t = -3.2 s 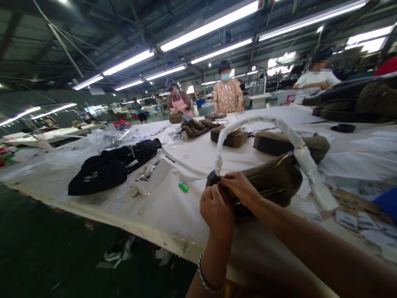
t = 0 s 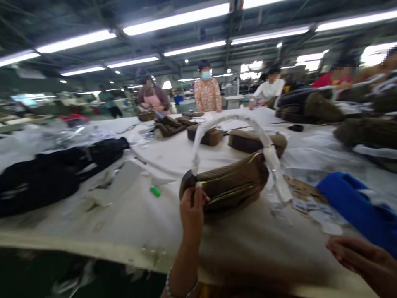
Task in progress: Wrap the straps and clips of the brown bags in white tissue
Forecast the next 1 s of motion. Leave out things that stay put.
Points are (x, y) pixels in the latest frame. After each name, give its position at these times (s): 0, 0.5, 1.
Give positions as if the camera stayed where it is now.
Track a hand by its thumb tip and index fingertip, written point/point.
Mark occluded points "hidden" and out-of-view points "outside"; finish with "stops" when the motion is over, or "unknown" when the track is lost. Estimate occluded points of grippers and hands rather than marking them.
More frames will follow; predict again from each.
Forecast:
left hand: (198, 188)/(202, 194) (201, 194)/(204, 197) (202, 198)/(195, 190)
right hand: (332, 245)/(327, 244) (199, 191)/(203, 196) (199, 189)/(205, 194)

